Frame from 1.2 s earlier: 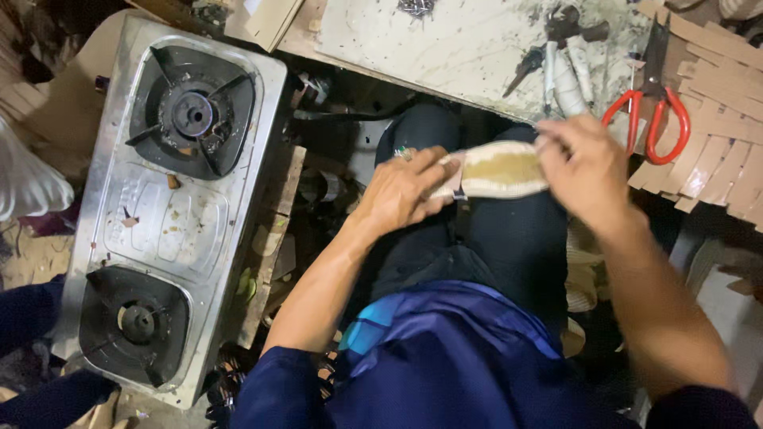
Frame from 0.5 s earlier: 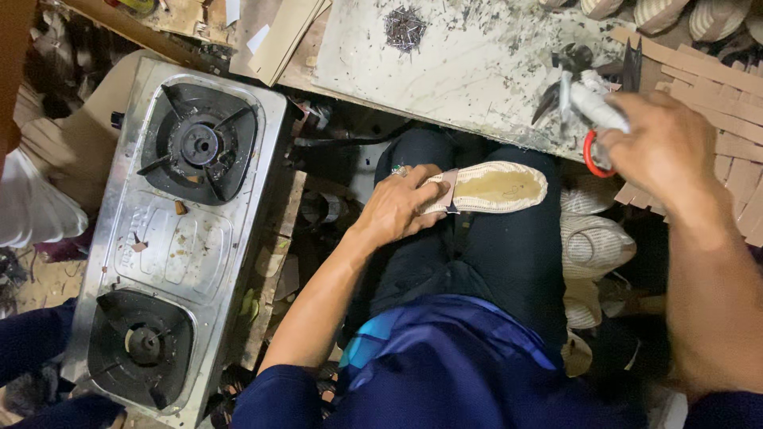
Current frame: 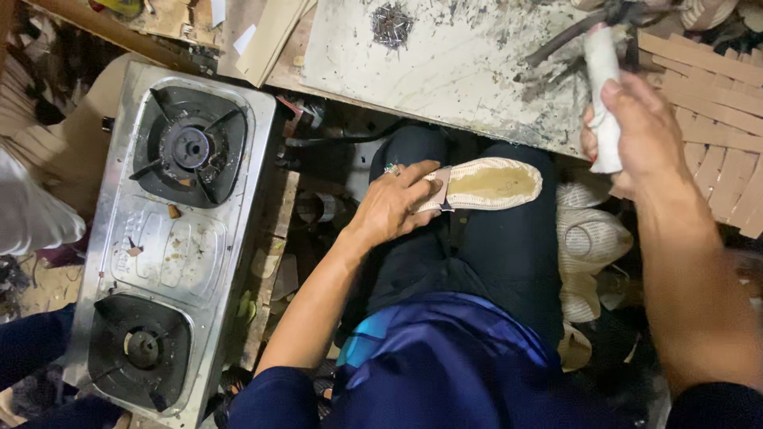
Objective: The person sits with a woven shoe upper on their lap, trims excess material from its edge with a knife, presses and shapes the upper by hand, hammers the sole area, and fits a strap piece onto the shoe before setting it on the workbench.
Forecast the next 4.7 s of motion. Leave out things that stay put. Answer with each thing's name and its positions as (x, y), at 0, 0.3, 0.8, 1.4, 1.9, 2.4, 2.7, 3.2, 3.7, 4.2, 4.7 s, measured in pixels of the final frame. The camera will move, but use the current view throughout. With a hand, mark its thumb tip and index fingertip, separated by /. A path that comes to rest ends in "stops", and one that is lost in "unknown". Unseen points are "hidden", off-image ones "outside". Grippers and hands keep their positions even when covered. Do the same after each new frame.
cream woven shoe with strap: (477, 186) (469, 184) (477, 184) (471, 185) (473, 182) (470, 199) (470, 201) (471, 205) (464, 189) (428, 214) (433, 231)
hammer with white wrapped handle: (602, 72) (534, 168) (484, 222) (487, 228) (484, 220) (483, 88) stops
red-handled scissors: (626, 103) (626, 103) (626, 103) (626, 103) (626, 103) (626, 103) (626, 103) (626, 103) (625, 110) (657, 86) (508, 243)
left hand: (432, 215)/(435, 187) (430, 216)/(432, 189) (430, 218)/(427, 188) (429, 217)/(425, 151) (433, 215)/(426, 148) (431, 229)/(436, 188) (427, 233)/(435, 193) (425, 234)/(430, 195) (421, 218)/(409, 178) (377, 227)/(370, 183) (387, 237)/(386, 191)
right hand: (607, 92)/(597, 76) (523, 198)/(535, 160) (476, 251)/(488, 225) (478, 247)/(484, 235) (470, 243)/(482, 219) (492, 136)/(494, 98) (488, 129)/(500, 93) outside (603, 157)/(634, 130) (632, 133)/(639, 125) (533, 269)/(540, 242)

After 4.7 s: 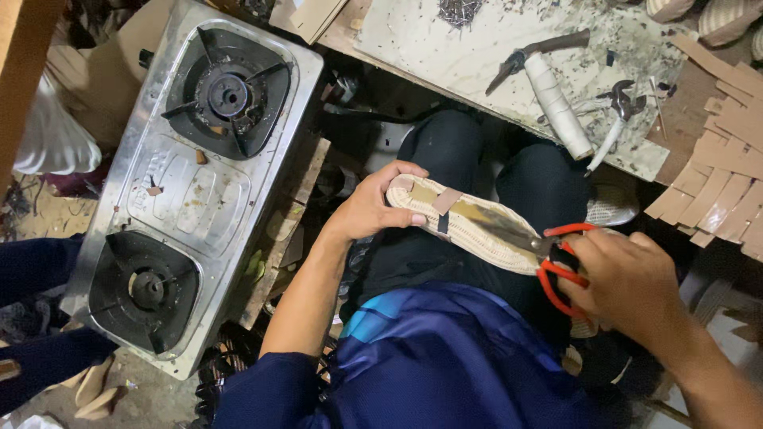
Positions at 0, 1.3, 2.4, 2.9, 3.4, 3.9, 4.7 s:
cream woven shoe with strap: (467, 224) (464, 252) (469, 269) (491, 200) (512, 166) (509, 164) (502, 179)
hammer with white wrapped handle: (551, 93) (551, 93) (551, 93) (551, 93) (551, 93) (571, 56) (580, 269)
red-handled scissors: (546, 249) (510, 255) (510, 264) (687, 135) (690, 135) stops
left hand: (419, 223)/(425, 176) (419, 246)/(434, 195) (426, 258)/(448, 207) (450, 218)/(449, 169) (463, 188)/(457, 141) (462, 187)/(454, 136) (454, 204)/(447, 155)
right hand: (562, 279)/(576, 253) (523, 279)/(533, 246) (522, 286)/(532, 260) (671, 159)/(697, 158) (610, 114)/(626, 94) (559, 98)/(591, 61) (527, 265)/(534, 250)

